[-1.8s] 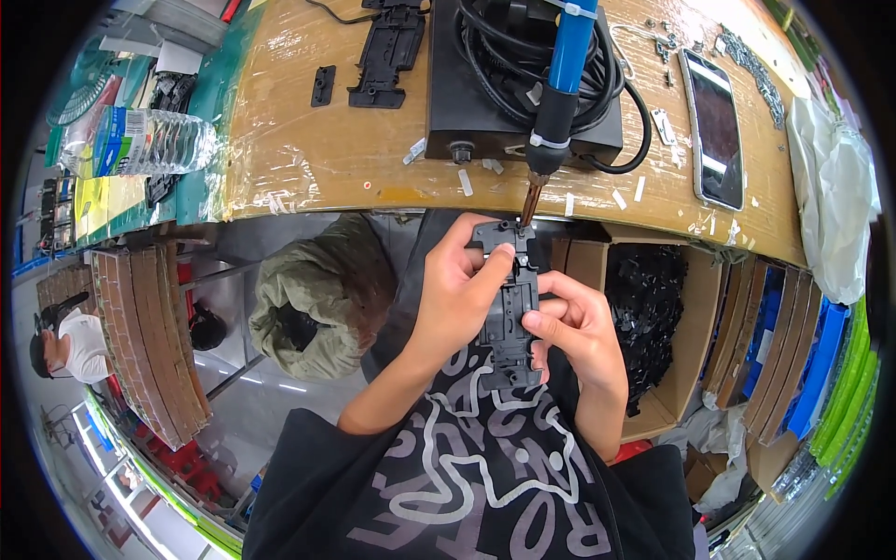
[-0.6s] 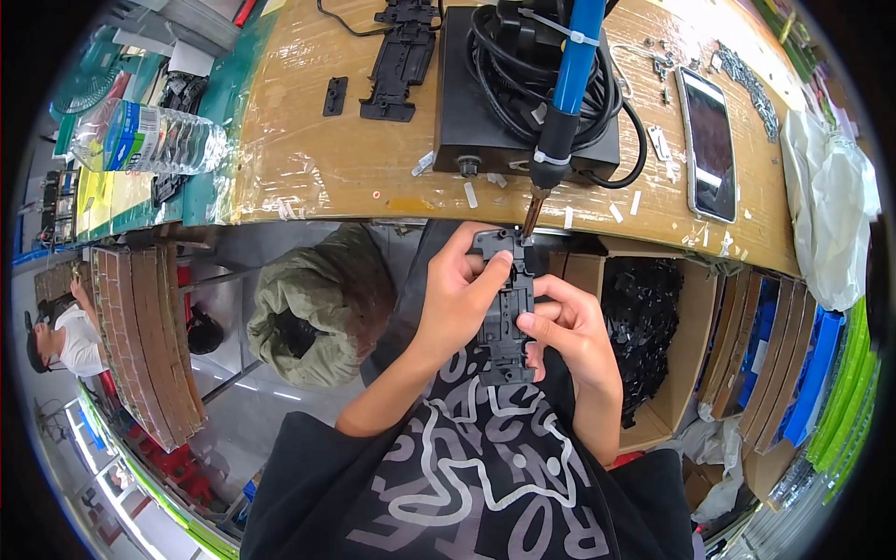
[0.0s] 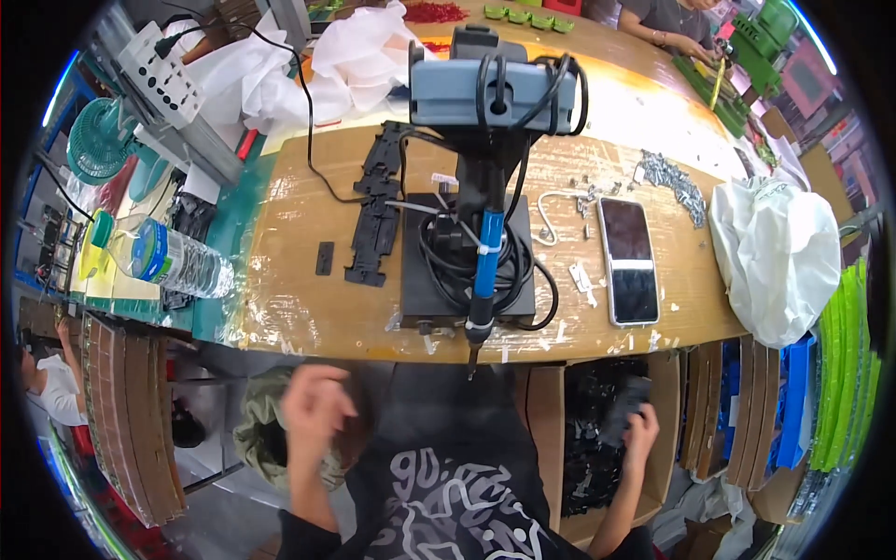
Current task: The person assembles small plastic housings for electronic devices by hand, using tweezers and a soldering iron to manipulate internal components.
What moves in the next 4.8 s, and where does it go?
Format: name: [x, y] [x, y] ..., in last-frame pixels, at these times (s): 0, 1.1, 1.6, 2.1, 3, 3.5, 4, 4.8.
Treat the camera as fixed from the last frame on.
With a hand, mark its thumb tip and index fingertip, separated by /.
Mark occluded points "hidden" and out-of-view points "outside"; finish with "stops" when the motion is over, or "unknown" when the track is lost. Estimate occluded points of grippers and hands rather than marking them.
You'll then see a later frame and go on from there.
black plastic housing: [374, 235] [362, 205] [339, 199] [339, 197] [341, 202] [389, 316] [498, 374] [506, 409]
small silver metal piece: hidden hidden hidden hidden hidden hidden [563, 362] [566, 382]
left hand: [336, 388]/[339, 375] [374, 193]/[354, 174] [362, 187]/[340, 172] [362, 191]/[340, 170] [341, 184]/[351, 165] [378, 332]/[378, 286] [499, 397]/[503, 353] [509, 426]/[504, 378]
right hand: [630, 415]/[634, 410] [651, 187]/[657, 178] [655, 190]/[661, 189] [669, 191]/[667, 190] [663, 193]/[664, 186] [692, 281]/[704, 269] [558, 371]/[574, 354] [566, 384]/[579, 368]

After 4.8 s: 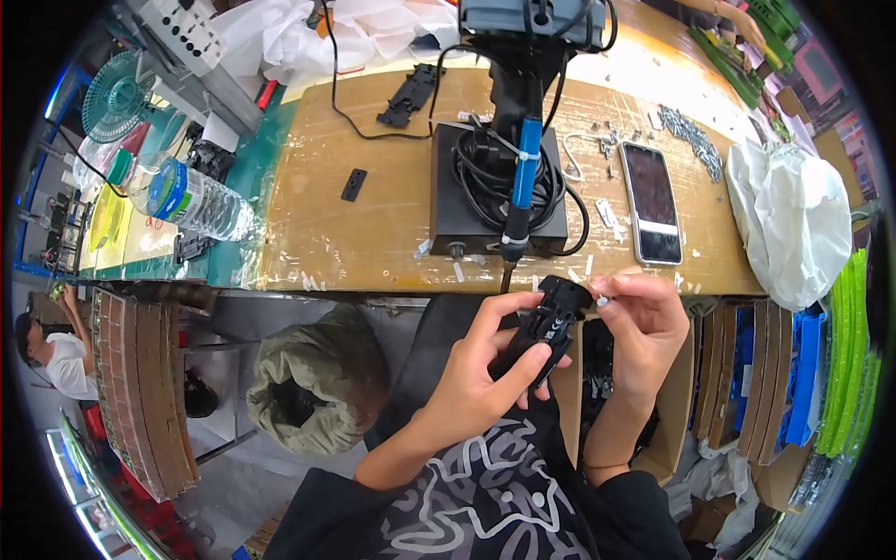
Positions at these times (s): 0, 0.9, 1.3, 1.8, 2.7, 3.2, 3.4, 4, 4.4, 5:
black plastic housing: [539, 336] [549, 336] [551, 340] [527, 401] [498, 365] stops
left hand: [544, 350]/[537, 301] [551, 356]/[558, 311] [545, 357]/[557, 314] [541, 369]/[560, 354] [498, 324]/[495, 323] [498, 324]/[495, 323] [497, 323]/[495, 320] [494, 319]/[494, 313] stops
right hand: [602, 304]/[615, 284] [606, 303]/[601, 258] [603, 307]/[597, 274] [589, 355]/[589, 343] [512, 387]/[511, 352] [514, 390]/[510, 352] [514, 388]/[509, 350] [510, 380]/[506, 346] stops

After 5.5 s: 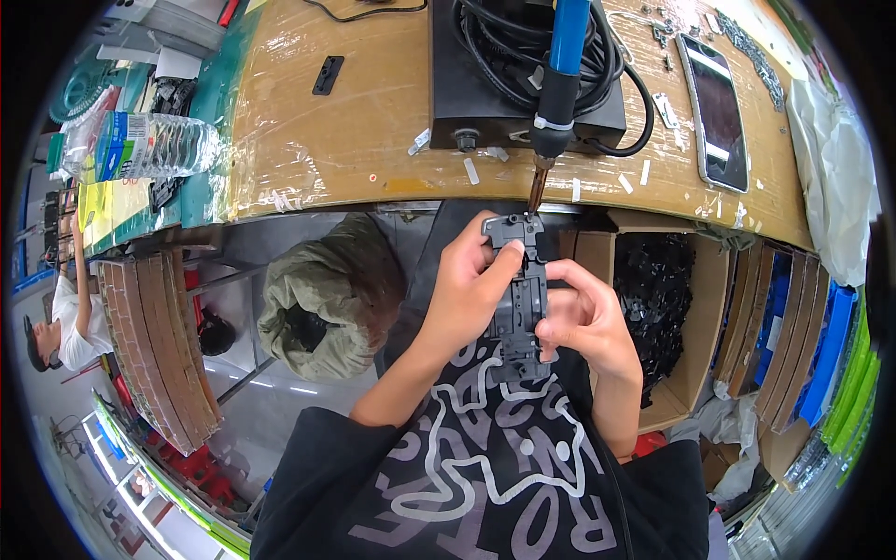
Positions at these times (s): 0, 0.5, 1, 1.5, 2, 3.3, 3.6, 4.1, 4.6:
left hand: [519, 246]/[520, 237] [494, 254]/[475, 229] unknown
right hand: [540, 326]/[533, 280] [544, 336]/[538, 290] [636, 261]/[633, 267] [633, 260]/[621, 263] [624, 253]/[617, 253] [700, 262]/[693, 255] [764, 237]/[748, 219] [777, 230]/[765, 219] [812, 177]/[799, 174]

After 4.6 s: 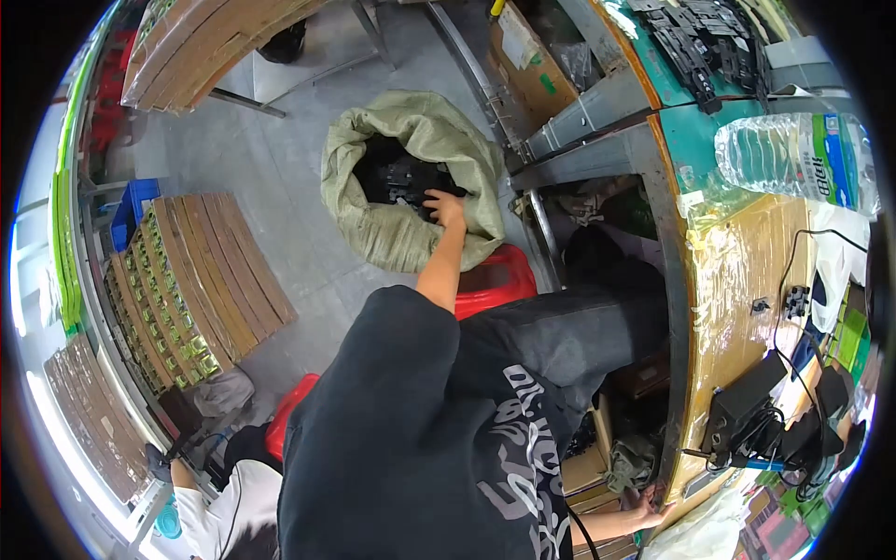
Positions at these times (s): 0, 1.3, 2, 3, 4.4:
green woven sack: [412, 182] [412, 182] [449, 194] [451, 214] [453, 220]
left hand: [483, 201]/[453, 194] [480, 200]/[457, 191] [481, 208]/[450, 191] [482, 205]/[455, 188] [810, 318]/[812, 279]
right hand: [689, 537]/[686, 527] [632, 467]/[632, 454] [544, 247]/[540, 241] [529, 289]/[524, 277] [514, 261]/[511, 249]

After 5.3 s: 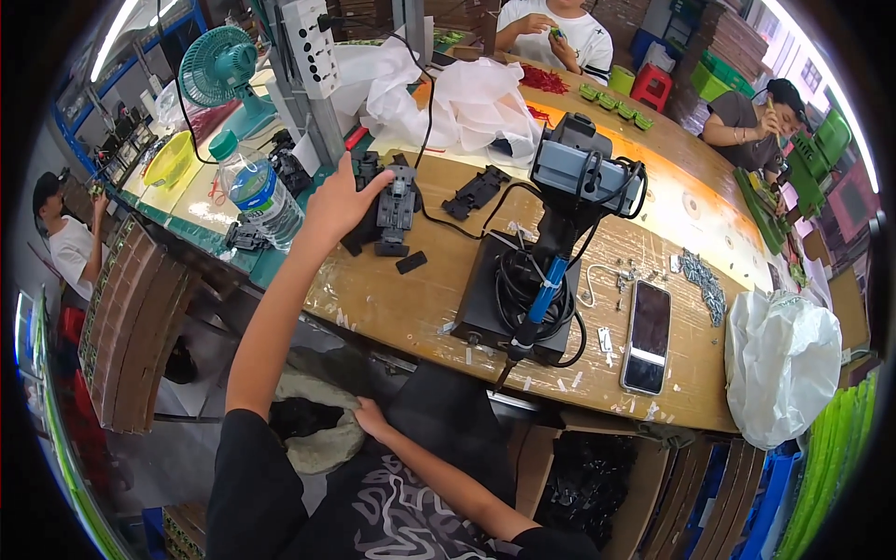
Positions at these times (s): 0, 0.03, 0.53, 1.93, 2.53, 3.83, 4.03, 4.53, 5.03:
left hand: [398, 181]/[346, 157] [392, 178]/[343, 156] [315, 416]/[328, 419] [354, 418]/[324, 409] [347, 397]/[334, 397] [357, 423]/[339, 416] [346, 421]/[329, 413] [357, 427]/[342, 416] [350, 418]/[326, 415]
right hand: [355, 407]/[350, 400] [355, 407]/[349, 400] [356, 412]/[350, 405] [368, 425]/[363, 412] stops

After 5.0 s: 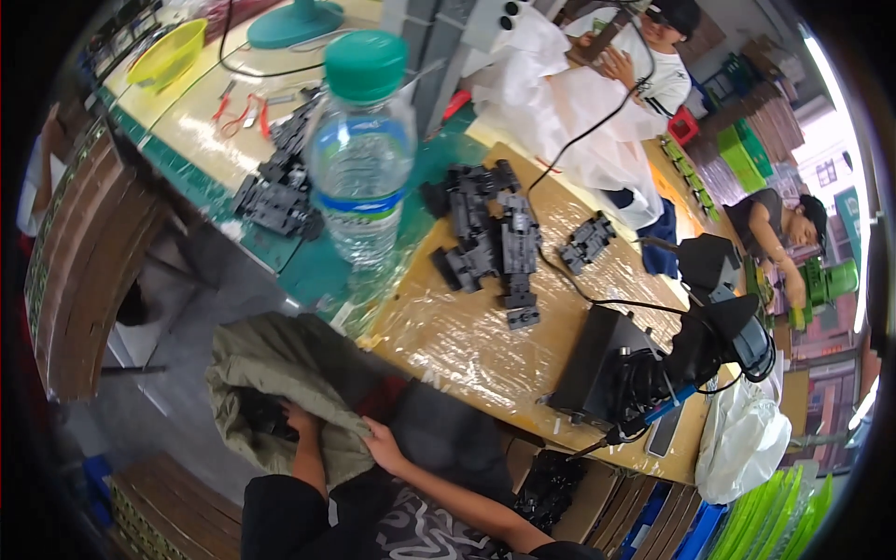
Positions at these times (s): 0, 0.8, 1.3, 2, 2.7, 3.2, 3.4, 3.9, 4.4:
green woven sack: [290, 395] [281, 395] [286, 405] [282, 419] stops
left hand: [315, 404]/[287, 397] [309, 387]/[282, 380] [304, 388]/[283, 380] [307, 412]/[275, 398] [309, 416]/[290, 411] [300, 432]/[267, 409] [297, 434]/[264, 411] [295, 436]/[267, 413] [313, 415]/[290, 397]

